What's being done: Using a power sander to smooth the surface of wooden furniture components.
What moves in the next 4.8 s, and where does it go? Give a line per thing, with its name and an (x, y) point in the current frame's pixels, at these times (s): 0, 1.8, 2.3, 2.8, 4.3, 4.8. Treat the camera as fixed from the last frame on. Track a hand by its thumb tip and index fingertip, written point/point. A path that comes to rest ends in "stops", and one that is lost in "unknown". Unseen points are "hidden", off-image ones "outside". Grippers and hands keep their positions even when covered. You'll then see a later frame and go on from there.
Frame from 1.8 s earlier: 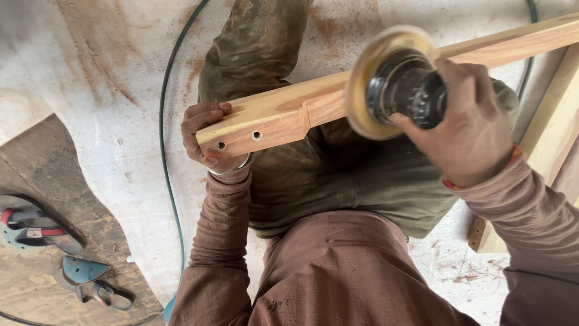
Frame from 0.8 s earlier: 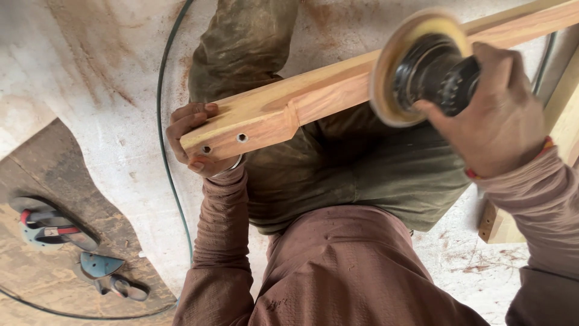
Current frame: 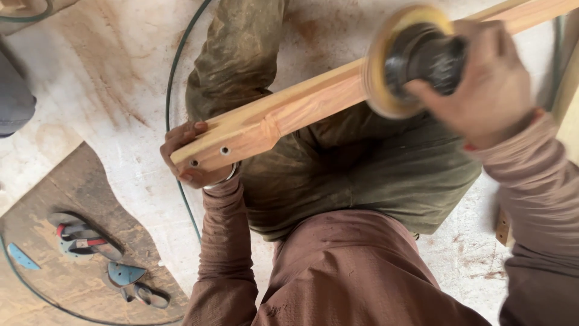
power sander with yellow disc: (418, 63) hidden hidden (453, 33) hidden hidden
long wooden furniture leg with bolt holes: (371, 81) (379, 81) (379, 77) (367, 74) (372, 72) (367, 68)
left hand: (179, 181)/(188, 140) (170, 181)/(183, 135) (170, 153)/(176, 134) (161, 159)/(181, 137) (149, 152)/(167, 135) (158, 146)/(167, 130)

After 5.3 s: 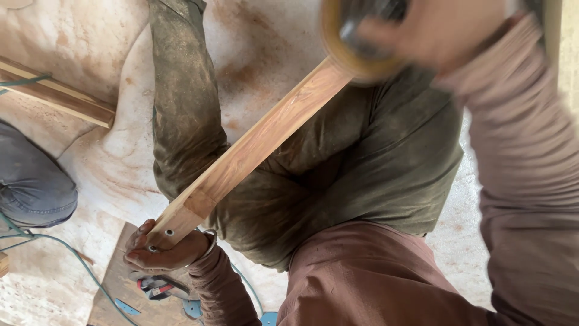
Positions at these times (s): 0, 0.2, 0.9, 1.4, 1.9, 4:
power sander with yellow disc: hidden (291, 91) (322, 35) (322, 36) (321, 37) outside
long wooden furniture leg with bolt holes: (303, 101) (295, 109) (289, 114) (305, 104) (298, 108) (311, 80)
left hand: (128, 261)/(143, 238) (131, 264)/(147, 237) (132, 263)/(145, 239) (134, 265)/(148, 241) (137, 262)/(151, 239) (137, 247)/(149, 226)

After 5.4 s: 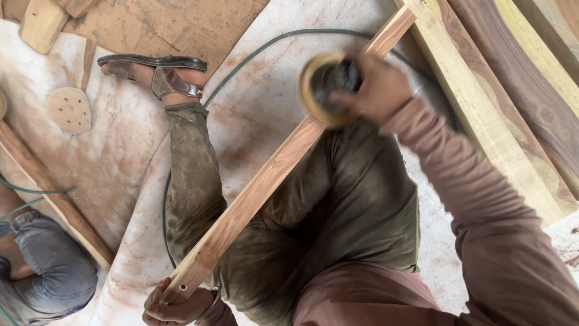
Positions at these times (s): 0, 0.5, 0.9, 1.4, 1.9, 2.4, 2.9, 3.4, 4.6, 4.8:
power sander with yellow disc: (335, 87) (327, 95) (321, 102) (313, 111) (263, 188) (330, 64) hidden hidden (354, 52) (342, 70)

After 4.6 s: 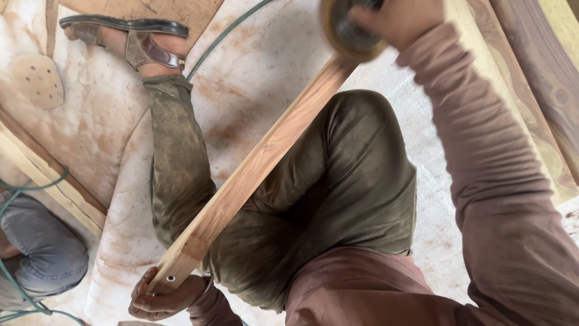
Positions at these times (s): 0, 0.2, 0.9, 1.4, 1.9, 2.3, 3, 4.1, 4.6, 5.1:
power sander with yellow disc: (355, 24) (341, 44) (289, 120) (249, 179) (211, 215) (262, 148) (216, 209) hidden hidden outside
long wooden furniture leg with bolt holes: (282, 136) (287, 138) (303, 122) (298, 139) (260, 162) (236, 182) (276, 143) (263, 144) (264, 137) (264, 150)
left hand: (131, 306)/(145, 285) (136, 300)/(149, 280) (150, 302)/(161, 281) (163, 304)/(167, 289) (158, 309)/(167, 293) (126, 276)/(144, 261) (125, 257)/(145, 246) (132, 277)/(145, 261) stops

